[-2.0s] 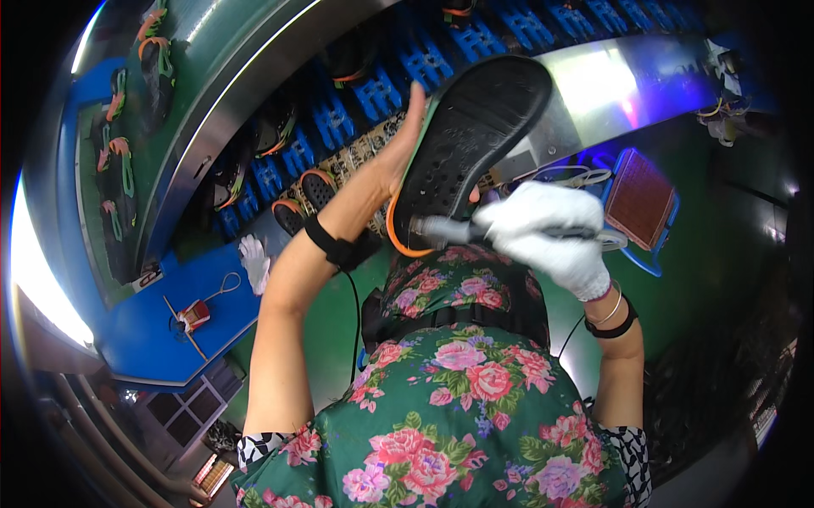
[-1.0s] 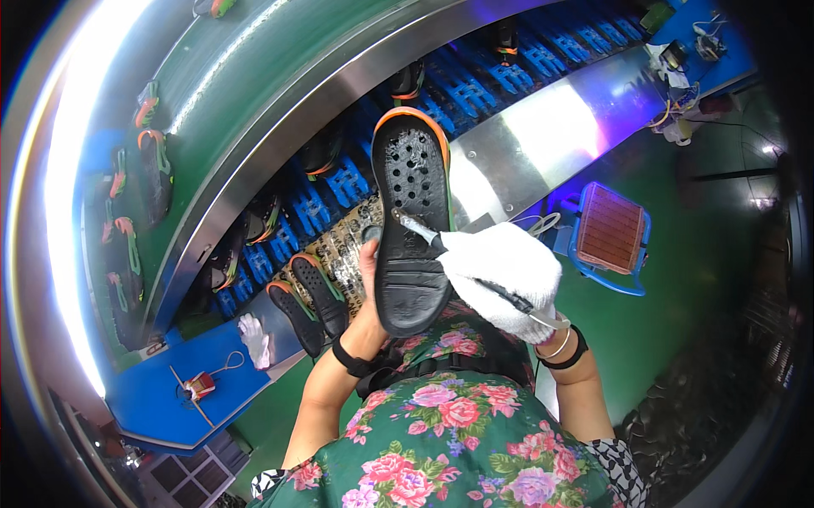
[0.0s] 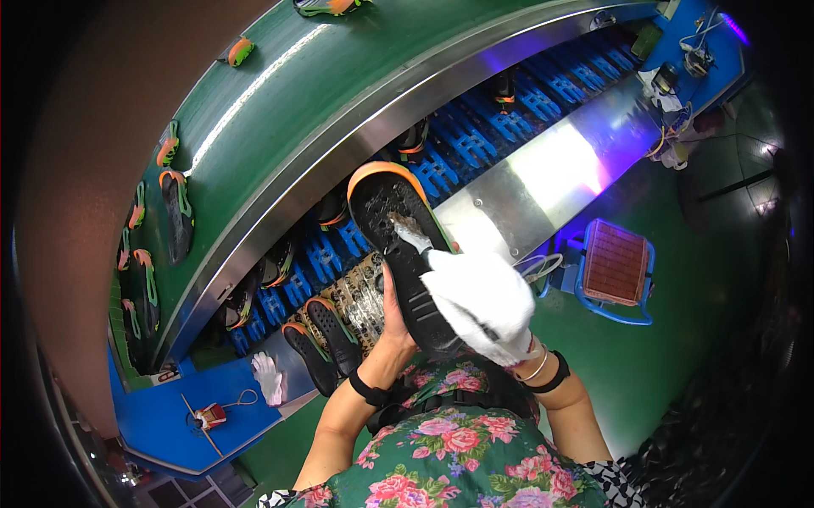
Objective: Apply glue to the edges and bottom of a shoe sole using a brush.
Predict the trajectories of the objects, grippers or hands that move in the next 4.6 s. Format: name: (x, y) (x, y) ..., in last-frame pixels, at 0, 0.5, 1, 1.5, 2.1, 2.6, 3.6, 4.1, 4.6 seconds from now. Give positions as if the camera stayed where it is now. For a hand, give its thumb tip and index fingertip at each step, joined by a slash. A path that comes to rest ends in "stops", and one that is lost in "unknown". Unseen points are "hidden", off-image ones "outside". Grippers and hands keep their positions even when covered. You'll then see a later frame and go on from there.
black shoe sole with orange and green trim: (404, 254) (405, 223) (402, 230) (400, 235) (427, 232) (457, 237) (488, 273) (468, 238) (458, 251)
glue brush with black handle and feed tube: (435, 260) (433, 299) (445, 309) (458, 306) (460, 306) (456, 334) (475, 332) (458, 316) (493, 261)
left hand: (377, 261)/(441, 244) (377, 242)/(448, 214) (370, 237)/(439, 207) (363, 238)/(426, 202) (369, 237)/(450, 213) (392, 234)/(462, 231) (454, 252)/(476, 264) (416, 222)/(465, 225) (416, 239)/(469, 243)
right hand: (441, 299)/(431, 281) (450, 319)/(446, 309) (453, 335)/(444, 324) (471, 326)/(471, 321) (475, 324)/(474, 313) (472, 359)/(455, 352) (493, 354)/(477, 350) (476, 339)/(471, 331) (501, 267)/(498, 255)

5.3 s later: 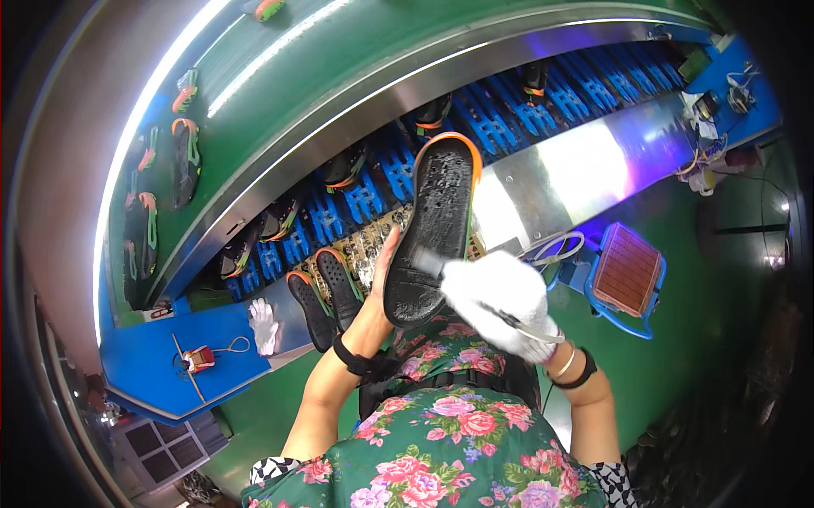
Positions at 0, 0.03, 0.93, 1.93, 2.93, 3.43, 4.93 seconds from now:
black shoe sole with orange and green trim: (432, 229) (427, 226) (261, 81) stops
black shoe sole with orange and green trim: hidden hidden hidden (345, 94) (465, 257) (467, 252) (460, 223)
glue brush with black handle and feed tube: (460, 279) (450, 300) (490, 245) (522, 263) (513, 243) (507, 197) (489, 260)
left hand: (388, 222)/(444, 223) (380, 220)/(437, 217) (318, 7)/(372, 18) (319, 160)/(299, 126) (402, 226)/(489, 226) (413, 241)/(477, 221) (420, 230)/(486, 224)
right hand: (467, 300)/(460, 282) (457, 317)/(452, 297) (490, 251)/(490, 236) (522, 270)/(519, 255) (522, 264)/(524, 254) (510, 247)/(504, 214) (492, 297)/(487, 275)

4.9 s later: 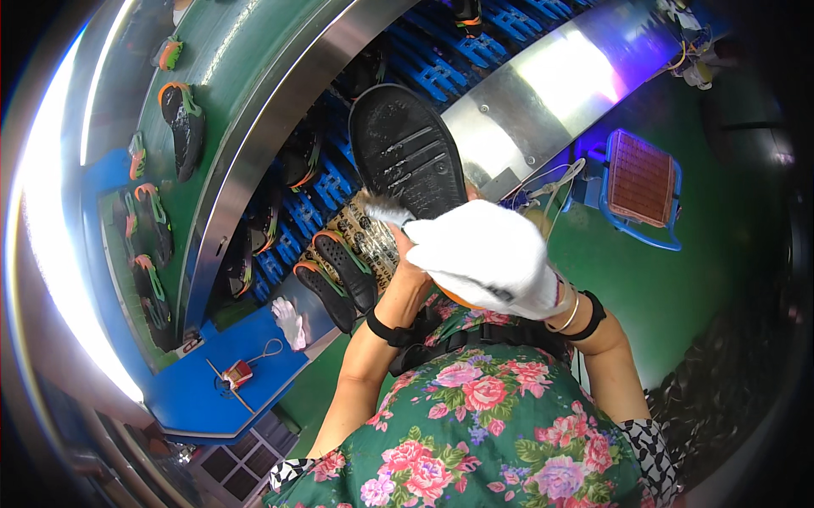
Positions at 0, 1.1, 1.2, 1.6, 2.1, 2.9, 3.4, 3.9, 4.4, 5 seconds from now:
black shoe sole with orange and green trim: (417, 184) (388, 175) (386, 174) (383, 175) (386, 173) (392, 161) (397, 145) (412, 142) (427, 138) (420, 137)
glue brush with black handle and feed tube: (422, 232) (455, 239) (450, 250) (457, 255) (478, 247) (488, 258) (500, 245) (505, 251) (515, 246) (524, 243)
left hand: (379, 204)/(446, 177) (325, 195)/(417, 145) (328, 192)/(413, 145) (317, 200)/(409, 149) (322, 197)/(415, 150) (317, 196)/(423, 142) (308, 183)/(434, 119) (321, 170)/(444, 116) (333, 164)/(458, 115) (330, 170)/(459, 119)
right hand: (439, 268)/(421, 251) (469, 270)/(459, 258) (467, 276)/(458, 263) (477, 278)/(469, 261) (495, 267)/(493, 257) (506, 271)/(506, 266) (516, 269)/(519, 260) (520, 280)/(520, 271) (528, 278)/(530, 269) (538, 271)/(540, 260)

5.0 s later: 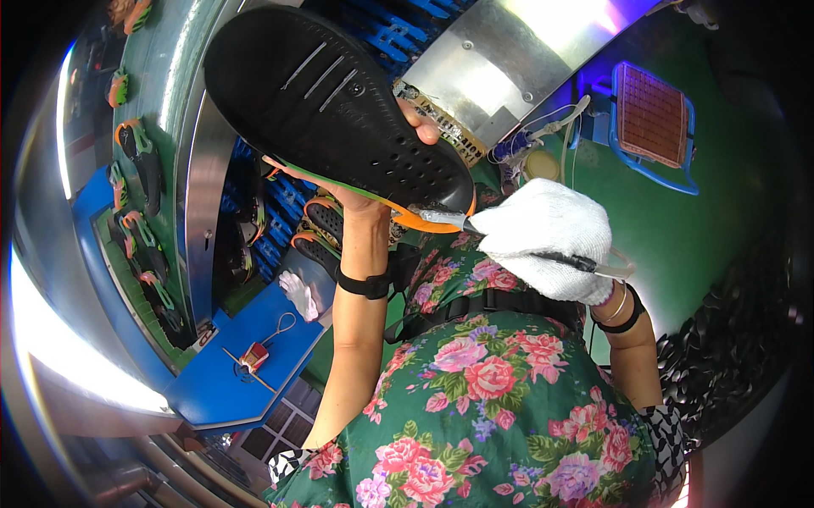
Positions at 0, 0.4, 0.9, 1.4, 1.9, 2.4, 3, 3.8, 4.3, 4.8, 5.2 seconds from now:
black shoe sole with orange and green trim: (341, 121) (344, 121) (357, 117) (363, 114) (372, 107) (446, 118) (487, 122) (466, 133) (432, 126) (423, 117) (403, 121)
glue brush with black handle and feed tube: (476, 224) (472, 232) (490, 223) (499, 254) (499, 225) (492, 233) (500, 228) (509, 147) (465, 130) (409, 126) (434, 109)
left hand: (261, 178)/(377, 91) (283, 173)/(394, 102) (267, 175)/(400, 86) (270, 174)/(410, 86) (275, 150)/(414, 84) (326, 98)/(482, 89) (411, 66)/(496, 101) (438, 140)/(476, 137) (374, 137)/(468, 97) (385, 154)/(451, 123) (363, 134)/(450, 88)
right hand: (498, 253)/(494, 245) (495, 263)/(491, 262) (513, 256)/(506, 250) (518, 256)/(515, 244) (520, 245)/(518, 234) (512, 274)/(496, 262) (517, 254)/(503, 243) (520, 159)/(512, 147) (494, 165)/(476, 143) (459, 171)/(421, 137) (465, 168)/(435, 140)

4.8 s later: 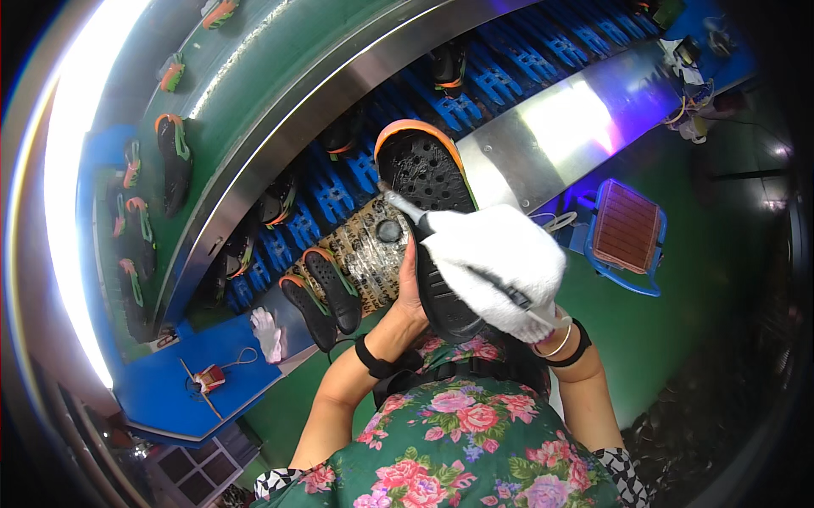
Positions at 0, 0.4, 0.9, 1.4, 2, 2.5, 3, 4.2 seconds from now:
black shoe sole with orange and green trim: (432, 213) (419, 212) (410, 177) (392, 179) (402, 180) (418, 184) (470, 192) (465, 186)
glue brush with black handle and feed tube: (432, 226) (453, 217) (433, 253) (450, 248) (461, 265) (448, 303) (450, 321) (457, 311)
left hand: (393, 236)/(454, 223) (383, 214)/(462, 195) (368, 195)/(455, 164) (357, 183)/(437, 147) (344, 188)/(431, 151) (348, 185)/(457, 164) (394, 169)/(458, 171) (412, 170)/(470, 181)
right hand: (458, 267)/(441, 238) (463, 266)/(449, 242) (448, 290)/(432, 270) (458, 292)/(446, 278) (468, 309)/(465, 298) (463, 332)/(455, 322) (470, 343)/(458, 332) (478, 315)/(475, 307)

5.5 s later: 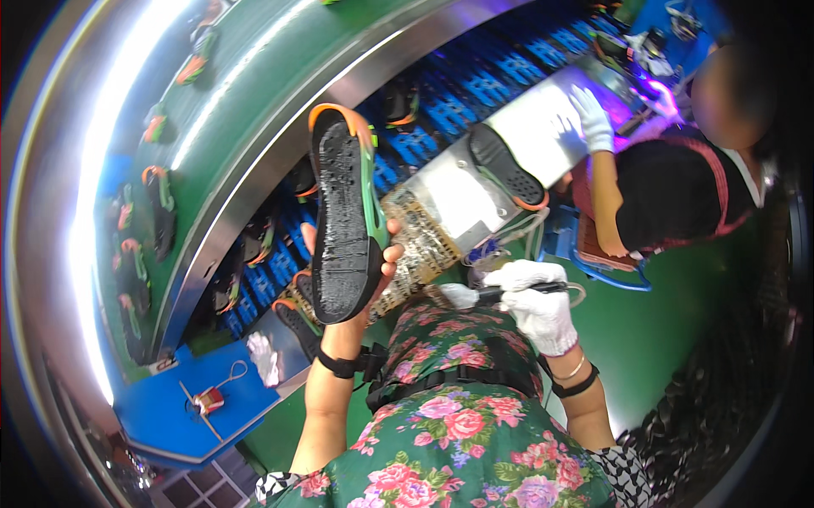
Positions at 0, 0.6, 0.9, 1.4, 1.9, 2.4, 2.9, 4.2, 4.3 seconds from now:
black shoe sole with orange and green trim: (345, 213) (308, 250) (209, 147) (205, 122) stops
black shoe sole with orange and green trim: hidden outside outside outside outside (347, 174) (414, 254) (382, 234) (382, 235)
glue brush with black handle and feed tube: (493, 293) (468, 285) (450, 277) (450, 273) (463, 272) (482, 271) (441, 264) (390, 252) (399, 234)
left hand: (301, 226)/(369, 202) (280, 268)/(329, 243) (168, 188)/(223, 126) (311, 21)/(314, 24) (301, 11)/(299, 9) (336, 195)/(335, 179) (345, 243)/(403, 218) (346, 260)/(400, 229) (347, 257)/(403, 228)
right hand: (506, 299)/(501, 288) (478, 285)/(470, 271) (455, 276)/(447, 263) (454, 272)/(447, 261) (471, 272)/(464, 263) (495, 277)/(491, 262) (455, 290)/(457, 270) (417, 287)/(405, 265) (420, 282)/(404, 259)

